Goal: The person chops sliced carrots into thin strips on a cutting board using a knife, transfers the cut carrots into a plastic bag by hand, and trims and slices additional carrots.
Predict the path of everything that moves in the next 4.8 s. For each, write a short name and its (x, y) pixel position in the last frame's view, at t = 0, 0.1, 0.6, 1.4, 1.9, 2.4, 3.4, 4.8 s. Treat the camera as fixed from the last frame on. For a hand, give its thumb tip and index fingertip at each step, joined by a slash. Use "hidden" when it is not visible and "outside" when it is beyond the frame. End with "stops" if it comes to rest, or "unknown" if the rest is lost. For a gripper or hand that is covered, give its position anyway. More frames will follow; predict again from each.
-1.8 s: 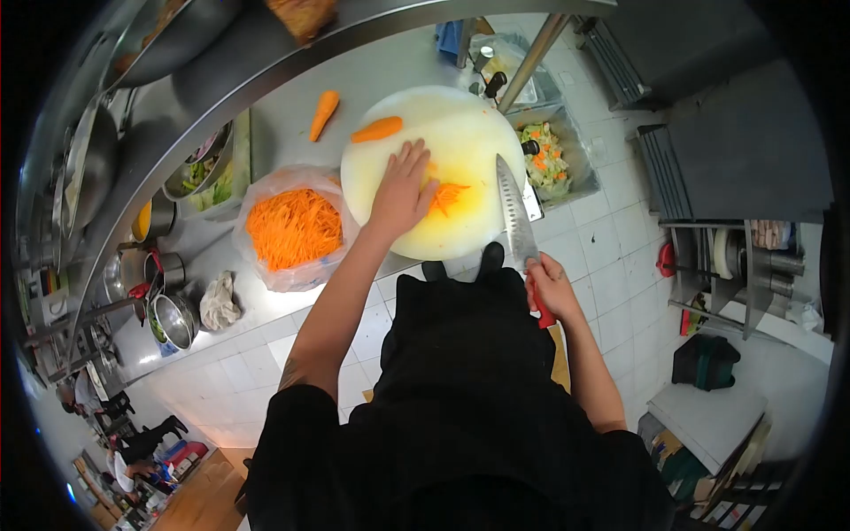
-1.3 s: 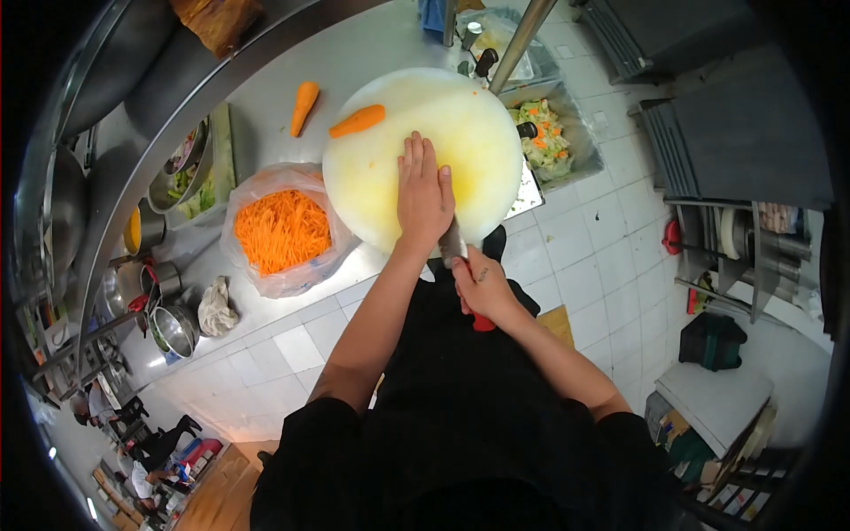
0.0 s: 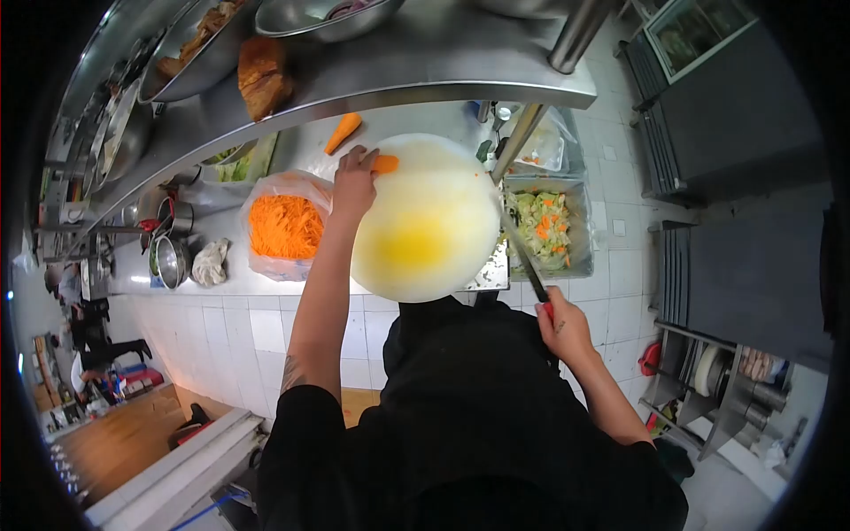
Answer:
chef's knife with red handle: (526, 262) (508, 257) (473, 236) (451, 255) (447, 262) (445, 259) (448, 262) (436, 256)
peeled carrot piece: (377, 163) (378, 177) (415, 240) (405, 248) (409, 257) (415, 251) stops
left hand: (374, 172)/(376, 151) (370, 184)/(373, 164) (399, 248)/(405, 233) (398, 257)/(390, 248) (400, 260)/(400, 253) (407, 255)/(404, 249) stops
right hand: (538, 304)/(547, 297) (536, 298)/(542, 289) (500, 273)/(503, 261) (483, 287)/(480, 270) (482, 290)/(478, 274) (476, 285)/(473, 272) (487, 296)/(493, 288) (467, 285)/(473, 276)

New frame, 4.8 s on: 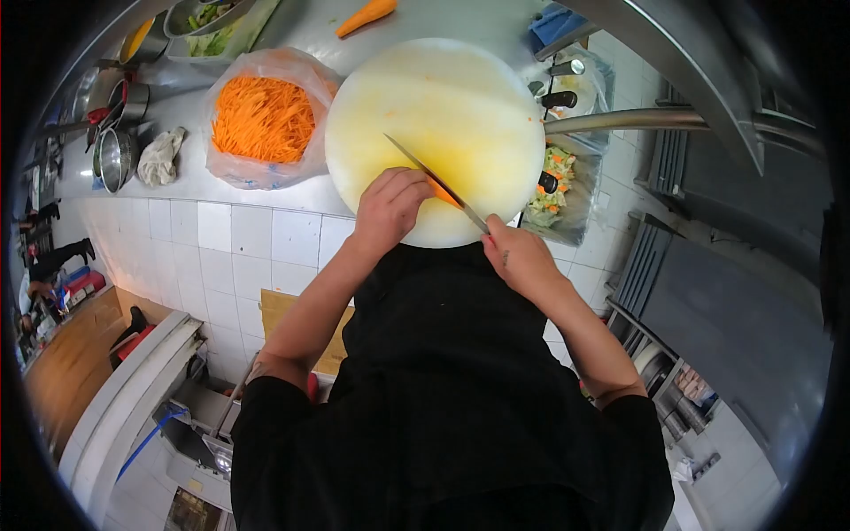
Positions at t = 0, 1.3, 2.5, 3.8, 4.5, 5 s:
chef's knife with red handle: (456, 198) (452, 196) (454, 199) (475, 216) (457, 203) (469, 218)
left hand: (423, 193)/(430, 189) (422, 194)/(428, 191) (416, 191)/(424, 186) (402, 193)/(416, 187) stops
right hand: (485, 241)/(495, 234) (483, 234)/(491, 226) (483, 237)/(491, 228) (517, 263)/(526, 252) (494, 241)/(500, 231) (507, 266)/(518, 258)

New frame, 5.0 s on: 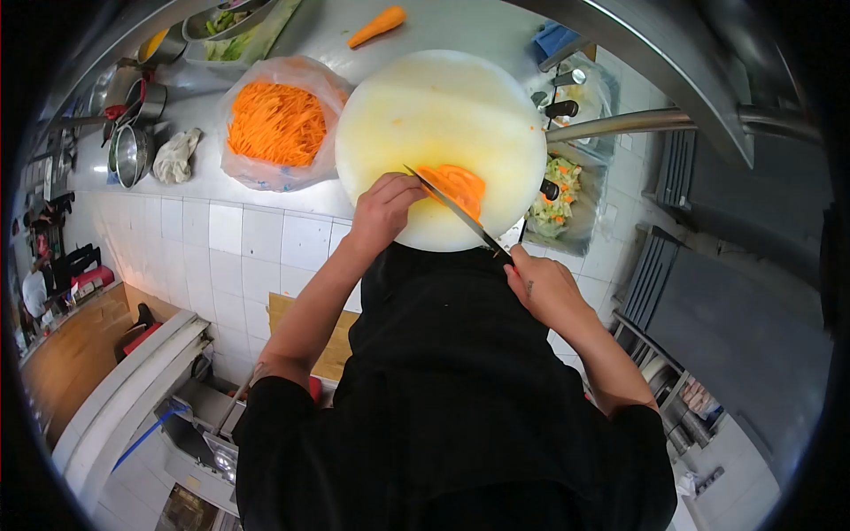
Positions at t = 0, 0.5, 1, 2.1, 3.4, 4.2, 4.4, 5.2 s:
chef's knife with red handle: (471, 223) (470, 222) (463, 221) (478, 222) (501, 144) stops
peeled carrot piece: (453, 189) (452, 189) (453, 187) (479, 203) (459, 192) (456, 200) (455, 195) (448, 195)
left hand: (406, 199)/(423, 193) (406, 199)/(422, 193) (410, 182)/(426, 154) (449, 232)/(457, 212) (426, 198)/(430, 187) (441, 206)/(460, 182) (437, 206)/(455, 177) (433, 203)/(454, 184)
right hand: (508, 270)/(519, 262) (506, 267)/(514, 258) (487, 255)/(494, 245) (524, 266)/(519, 242) (477, 205)/(479, 200) (463, 219)/(473, 190) (467, 219)/(476, 192) (521, 199)/(528, 173)

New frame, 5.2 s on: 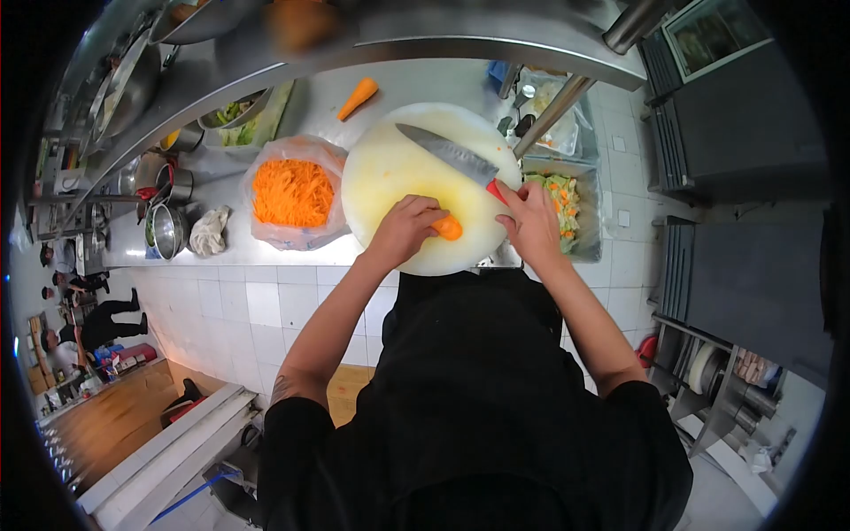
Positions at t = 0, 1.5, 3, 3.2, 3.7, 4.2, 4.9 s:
chef's knife with red handle: (473, 166) (462, 227) (451, 226) stops
left hand: (431, 235)/(444, 213) (428, 233)/(437, 225) (423, 234)/(434, 228) (422, 233)/(433, 227) (422, 234)/(431, 229) (418, 232)/(428, 228) (413, 232)/(425, 227)
right hand: (503, 211)/(502, 186) (490, 252)/(495, 245) (477, 252)/(483, 244) (490, 264)/(497, 255) (480, 260)/(488, 253) stops

